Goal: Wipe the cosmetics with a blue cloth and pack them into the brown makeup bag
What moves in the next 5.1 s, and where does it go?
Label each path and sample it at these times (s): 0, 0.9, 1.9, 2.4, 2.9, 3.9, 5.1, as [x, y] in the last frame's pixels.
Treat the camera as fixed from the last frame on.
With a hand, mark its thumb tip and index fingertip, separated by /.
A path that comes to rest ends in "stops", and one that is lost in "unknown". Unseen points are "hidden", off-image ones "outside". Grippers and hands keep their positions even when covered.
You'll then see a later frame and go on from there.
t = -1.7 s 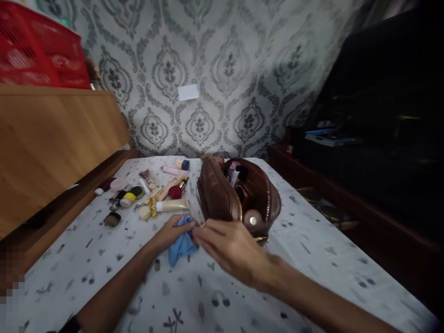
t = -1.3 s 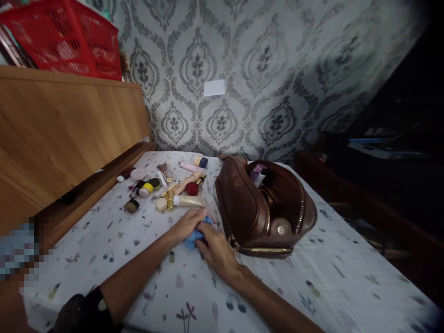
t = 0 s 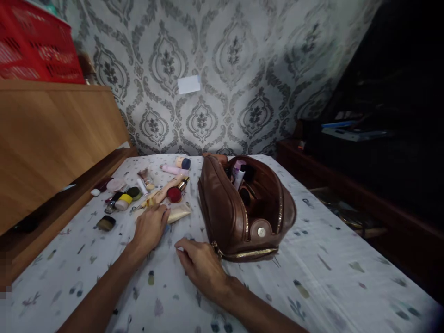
blue cloth: hidden hidden [127, 235] [127, 236] [123, 230] [143, 212] [169, 176]
cream tube with white cap: [177, 213] [181, 224] stops
left hand: [168, 210]/[166, 216] [136, 202]/[138, 203] [144, 208]/[149, 207] [149, 208]/[149, 208] [139, 201]/[140, 206] [181, 198]/[178, 183] [190, 165]/[189, 159]

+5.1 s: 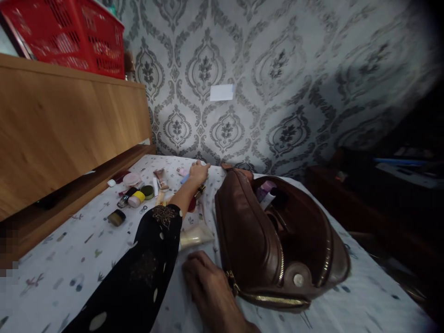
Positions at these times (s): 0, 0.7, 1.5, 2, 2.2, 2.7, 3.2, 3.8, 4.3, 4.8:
blue cloth: [185, 180] [183, 189] [179, 206] [180, 232] [179, 232] [179, 231] [174, 226] [168, 221] [163, 218] [157, 211]

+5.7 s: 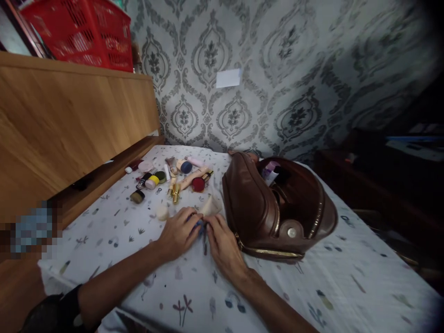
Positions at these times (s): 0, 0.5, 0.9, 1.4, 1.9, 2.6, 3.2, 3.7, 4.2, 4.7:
blue cloth: [201, 225] [192, 221] [195, 225] [194, 226] [194, 227] [189, 225] [171, 215] [173, 213] stops
left hand: [198, 225]/[204, 219] [195, 220]/[196, 221] [195, 221]/[194, 222] [194, 220]/[193, 221] [194, 219]/[193, 221] [187, 215]/[189, 218] [170, 199]/[171, 202] [171, 199]/[173, 204] stops
right hand: [209, 226]/[199, 222] [197, 216]/[194, 215] [193, 193]/[187, 188] [191, 198]/[191, 187] stops

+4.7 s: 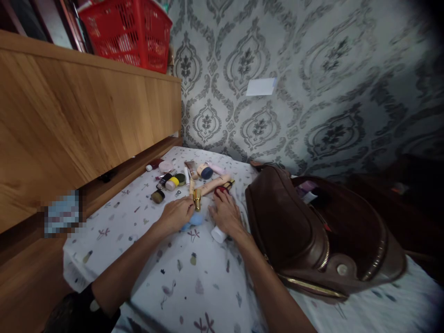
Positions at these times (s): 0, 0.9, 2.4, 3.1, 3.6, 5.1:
blue cloth: [195, 219] [195, 219] [195, 220] [195, 220] [193, 219] [186, 215]
left hand: [193, 205]/[194, 210] [193, 205]/[194, 210] [193, 205]/[194, 210] [193, 205]/[195, 210] [192, 205]/[194, 210] [190, 203]/[186, 202]
right hand: [211, 207]/[214, 195] [211, 207]/[213, 194] [211, 206]/[213, 194] [211, 206]/[213, 195] [212, 205]/[212, 195] [213, 236]/[208, 223]

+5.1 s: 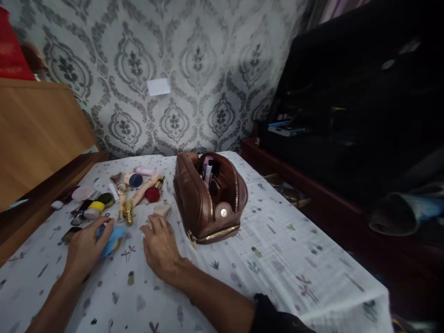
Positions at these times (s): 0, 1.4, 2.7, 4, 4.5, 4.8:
blue cloth: [112, 237] hidden hidden [123, 243] [136, 254] [123, 259]
cream tube with white cap: [160, 213] [155, 219] [144, 210] stops
pale pink jar with yellow lid: [94, 209] [94, 209] [95, 207] [156, 232] [151, 239] [144, 247]
right hand: [145, 241]/[139, 231] [156, 240]/[149, 227] [157, 236]/[152, 228] [150, 227]/[153, 225] [139, 251]/[143, 234] [134, 259]/[132, 244]

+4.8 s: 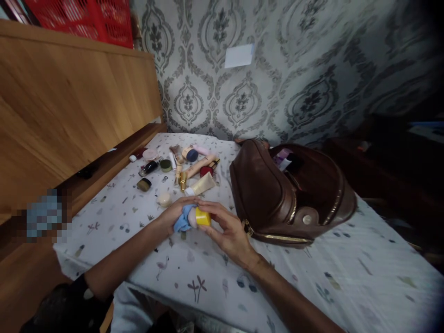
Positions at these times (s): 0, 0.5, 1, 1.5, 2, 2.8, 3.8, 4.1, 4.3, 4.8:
blue cloth: [183, 219] [198, 225] [193, 221] [196, 213] [201, 217] [198, 214] [195, 218] [197, 218] [196, 217] [214, 209]
pale pink jar with yellow lid: [199, 217] [214, 206] [208, 211] [208, 207] [211, 213] [211, 210] [210, 218] [211, 214] [211, 215] [245, 208]
left hand: [203, 200]/[203, 204] [210, 206]/[210, 201] [200, 197]/[203, 197] [209, 216]/[206, 200] [212, 221]/[210, 206] [212, 217]/[211, 201] [210, 224]/[204, 203] [214, 220]/[208, 208] [210, 221]/[207, 209] [236, 219]/[227, 193]
right hand: [200, 225]/[198, 211] [211, 206]/[217, 206] [213, 208]/[206, 203] [218, 201]/[211, 207] [217, 203]/[212, 214] [219, 202]/[215, 210] [218, 204]/[210, 231] [216, 203]/[213, 219] [199, 222]/[206, 204] [243, 204]/[237, 197]

